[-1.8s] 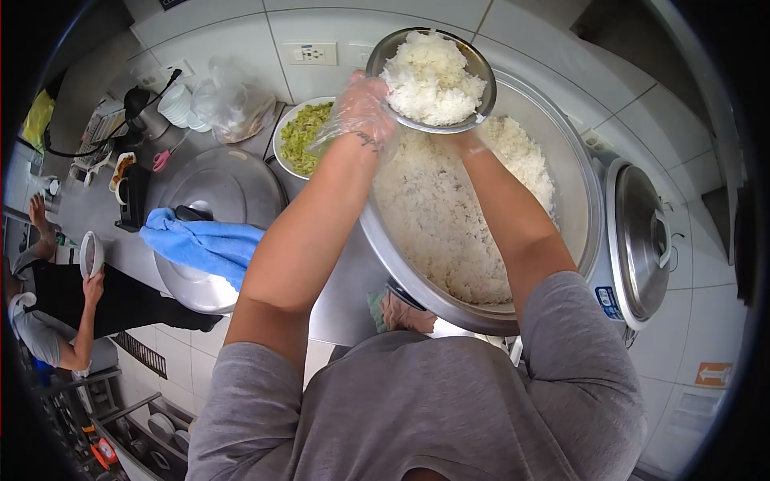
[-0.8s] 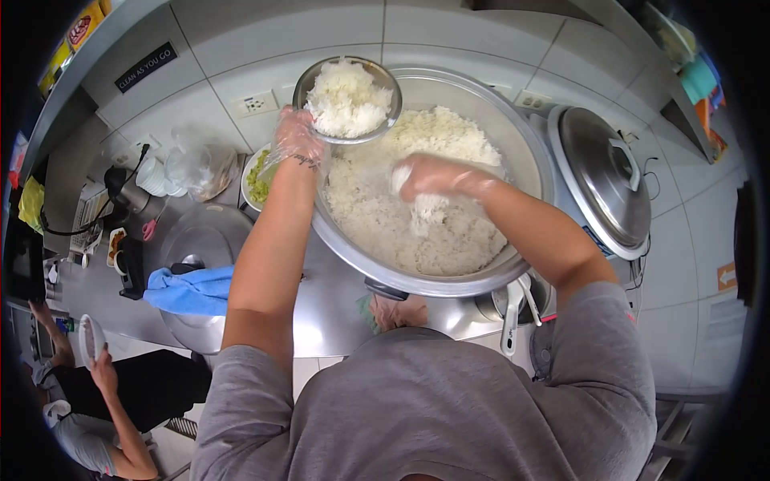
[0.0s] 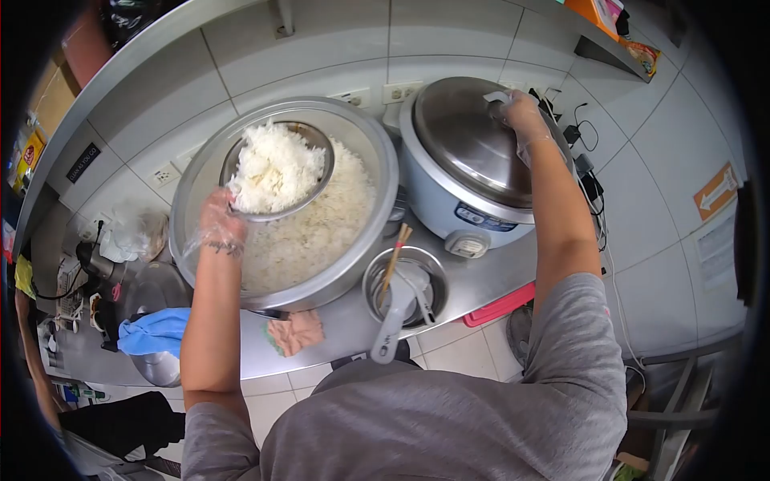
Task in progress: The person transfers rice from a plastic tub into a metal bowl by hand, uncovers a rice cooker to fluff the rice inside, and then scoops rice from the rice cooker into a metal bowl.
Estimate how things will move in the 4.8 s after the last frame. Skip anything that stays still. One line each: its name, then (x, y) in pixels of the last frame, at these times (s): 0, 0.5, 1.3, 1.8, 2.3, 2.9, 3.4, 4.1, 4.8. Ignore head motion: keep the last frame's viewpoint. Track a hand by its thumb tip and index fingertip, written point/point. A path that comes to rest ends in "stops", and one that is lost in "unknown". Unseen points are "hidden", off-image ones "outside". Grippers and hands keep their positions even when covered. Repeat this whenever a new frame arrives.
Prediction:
small metal bowl: (277, 171) (456, 109) (215, 153) (219, 152) (207, 153) (234, 173) (230, 162) (218, 172) (214, 159)
steel rice cooker lid with white handle: (484, 138) (511, 91) (491, 143) (485, 130) stops
cooked white rice: (301, 228) (301, 228) (301, 228) (301, 228) (293, 228) (257, 223) (293, 235) (285, 230) (305, 241)
left hand: (230, 190)/(226, 186) (431, 85)/(431, 75) (196, 184)/(195, 181) (186, 152)/(193, 151) (179, 156)/(180, 155) (203, 161)/(208, 162) (199, 166)/(202, 160) (196, 162)/(198, 164) (183, 161)/(189, 162)
right hand: (503, 105)/(507, 95) (535, 59)/(538, 50) (506, 106)/(502, 89) (326, 145)/(330, 122) (306, 166)/(311, 144) (238, 133)/(256, 121) (293, 174)/(285, 148) (269, 162)/(277, 146) (285, 175)/(281, 167)

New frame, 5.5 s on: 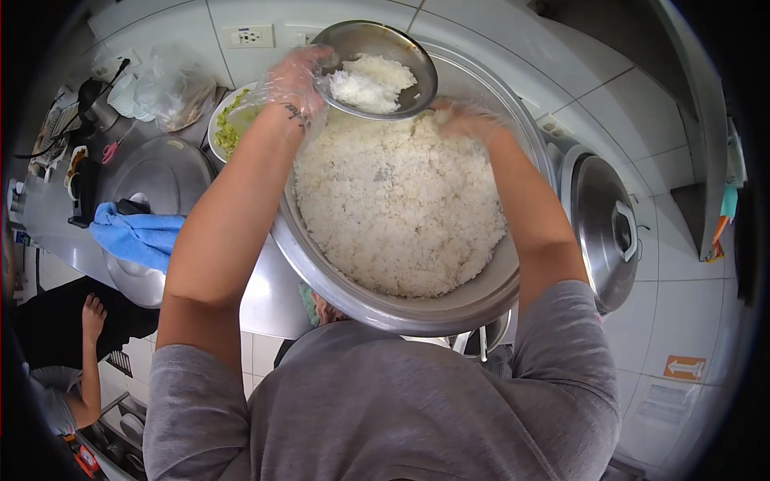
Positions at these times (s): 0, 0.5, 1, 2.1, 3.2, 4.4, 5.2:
small metal bowl: (374, 70) (373, 76) (385, 98) (383, 100) (392, 106) (390, 107) (389, 118)
cooked white rice: (397, 204) (390, 206) (403, 208) (396, 208) (395, 213) (385, 215) (393, 216)
left hand: (330, 45)/(327, 47) (335, 44)/(335, 47) (349, 62)/(349, 63) (351, 63)/(350, 61) (348, 67)/(345, 66) (331, 58)/(334, 54) (356, 90)/(359, 76)
right hand: (442, 134)/(438, 107) (430, 122)/(427, 114) (441, 83)/(441, 51) (474, 122)/(477, 106) (484, 186)/(475, 174) (415, 292)/(401, 280) (472, 139)/(452, 108)

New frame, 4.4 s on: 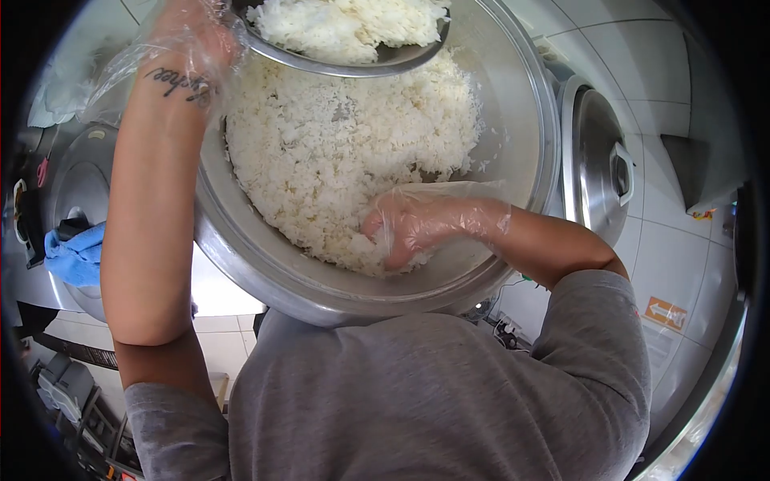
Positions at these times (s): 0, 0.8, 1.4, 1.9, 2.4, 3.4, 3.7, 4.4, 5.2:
small metal bowl: (343, 24) (343, 39) (368, 24) (463, 39) (625, 167) (539, 5) outside outside outside
steel rice cooker lid with white handle: (603, 168) (603, 168) (603, 168) (596, 175) (648, 190) (596, 178) (603, 181) stops
cooked white rice: (349, 156) (360, 175) (395, 153) (395, 153) (395, 153) (395, 153) (395, 153) (352, 156) (352, 141)
left hand: outside (292, 8)/outside (277, 7)/outside outside (638, 166)/(641, 162) outside outside outside outside
right hand: (397, 261)/(378, 243) (496, 79)/(451, 22) (532, 165)/(502, 121) (636, 189)/(636, 182) (680, 218)/(679, 212) (640, 187)/(639, 182) (643, 159)/(655, 152) (396, 149)/(379, 104) (351, 42)/(357, 7)

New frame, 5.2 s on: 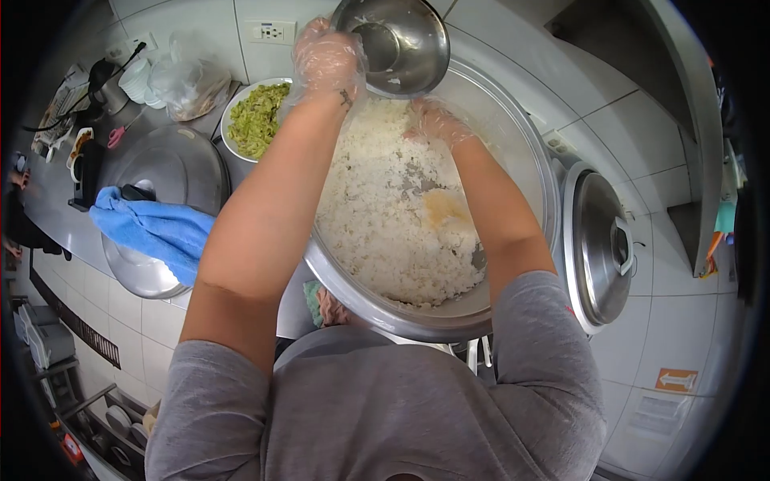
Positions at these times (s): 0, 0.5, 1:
left hand: (351, 32)/(342, 25) (334, 28)/(334, 22) (318, 40)/(319, 48)
right hand: (409, 128)/(415, 101) (378, 100)/(379, 95) (322, 215)/(319, 179)

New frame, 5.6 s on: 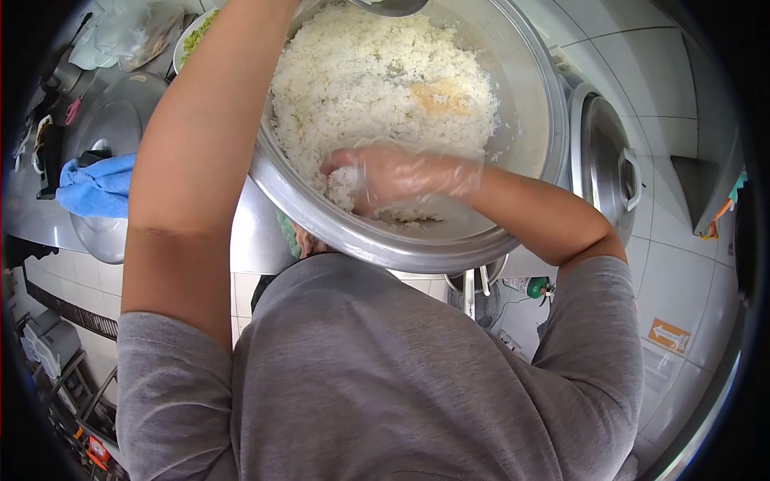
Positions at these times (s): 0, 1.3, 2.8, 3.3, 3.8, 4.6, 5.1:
small metal bowl: hidden (379, 3) (394, 9) (397, 0) (404, 5) (416, 12) outside

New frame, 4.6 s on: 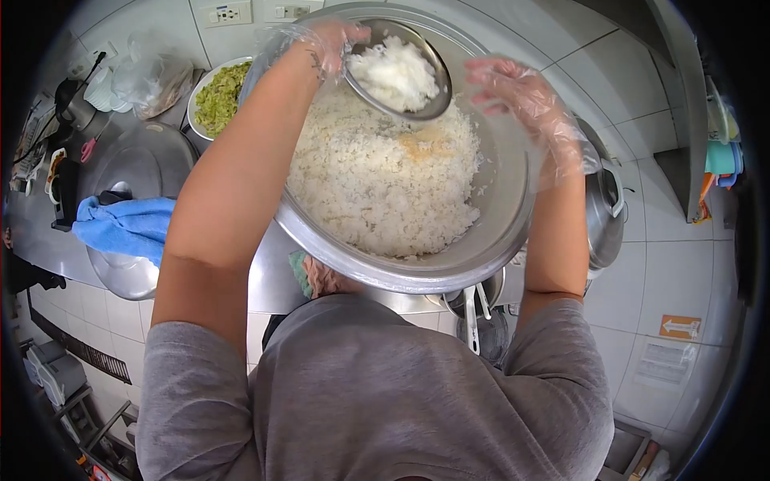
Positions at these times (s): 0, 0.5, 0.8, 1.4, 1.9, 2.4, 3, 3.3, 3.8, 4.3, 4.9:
small metal bowl: (397, 70) (384, 46) (384, 44) (377, 48) (373, 33) (366, 23) (348, 7) stops
cooked white rice: (385, 174) (379, 169) (382, 168) (380, 169) (381, 166) (381, 162) (371, 164) (372, 162) (366, 162) (370, 166) (372, 167)
left hand: (372, 30)/(363, 39) (339, 22)/(336, 23) (338, 26)/(328, 26) (339, 18)/(333, 28) (327, 8)/(316, 19) outside/(303, 11) outside/(295, 1) outside outside outside outside
right hand: (475, 67)/(467, 57) (384, 143)/(380, 122) (413, 137)/(416, 102) (439, 127)/(437, 102) (414, 103)/(425, 82) (401, 86)/(406, 68) (346, 75)/(352, 65) (319, 103)/(326, 77) (329, 83)/(341, 64) (338, 91)/(338, 77) (356, 74)/(361, 64)

